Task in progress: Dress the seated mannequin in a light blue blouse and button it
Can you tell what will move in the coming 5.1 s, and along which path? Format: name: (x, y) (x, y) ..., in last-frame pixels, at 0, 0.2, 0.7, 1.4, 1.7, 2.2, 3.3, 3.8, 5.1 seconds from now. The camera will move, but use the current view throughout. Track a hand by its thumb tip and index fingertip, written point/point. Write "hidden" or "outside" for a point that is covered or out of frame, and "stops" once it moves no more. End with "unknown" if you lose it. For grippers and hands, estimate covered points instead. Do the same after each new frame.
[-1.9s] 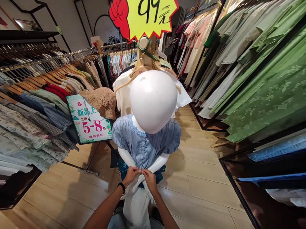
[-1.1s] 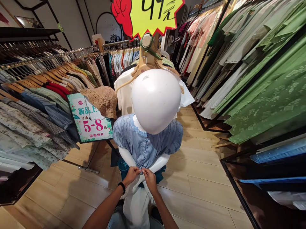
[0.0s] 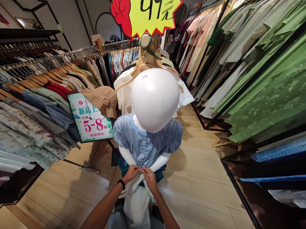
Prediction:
left hand: (143, 169)/(136, 172) (144, 170)/(138, 173) (144, 168)/(139, 173) (143, 168)/(137, 172) (142, 168)/(137, 172) (142, 168)/(137, 171) (139, 166)/(142, 167) (139, 166)/(142, 166) (141, 168)/(142, 170)

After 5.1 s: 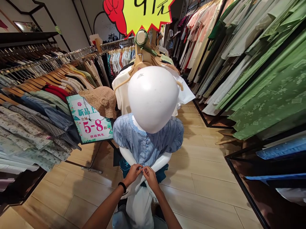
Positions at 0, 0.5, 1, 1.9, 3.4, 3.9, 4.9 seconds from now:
right hand: (143, 169)/(143, 171) (143, 168)/(142, 169) (142, 168)/(141, 165) (143, 167)/(141, 167) stops

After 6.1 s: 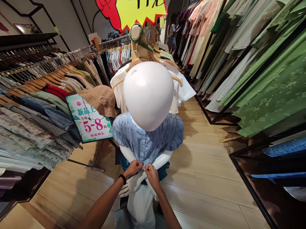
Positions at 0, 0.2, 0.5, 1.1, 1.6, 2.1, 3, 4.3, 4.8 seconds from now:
right hand: (144, 167)/(146, 170) (145, 167)/(147, 170) (144, 166)/(147, 170) (144, 165)/(146, 170) (145, 164)/(147, 167) (142, 166)/(143, 163) (143, 165)/(145, 163) (143, 166)/(149, 167) (144, 166)/(150, 168)

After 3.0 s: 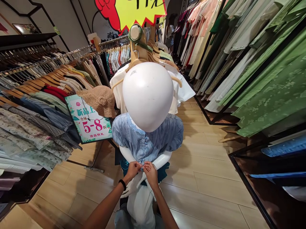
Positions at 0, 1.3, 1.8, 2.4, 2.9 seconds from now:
right hand: (143, 166)/(144, 163) (143, 166)/(148, 168) stops

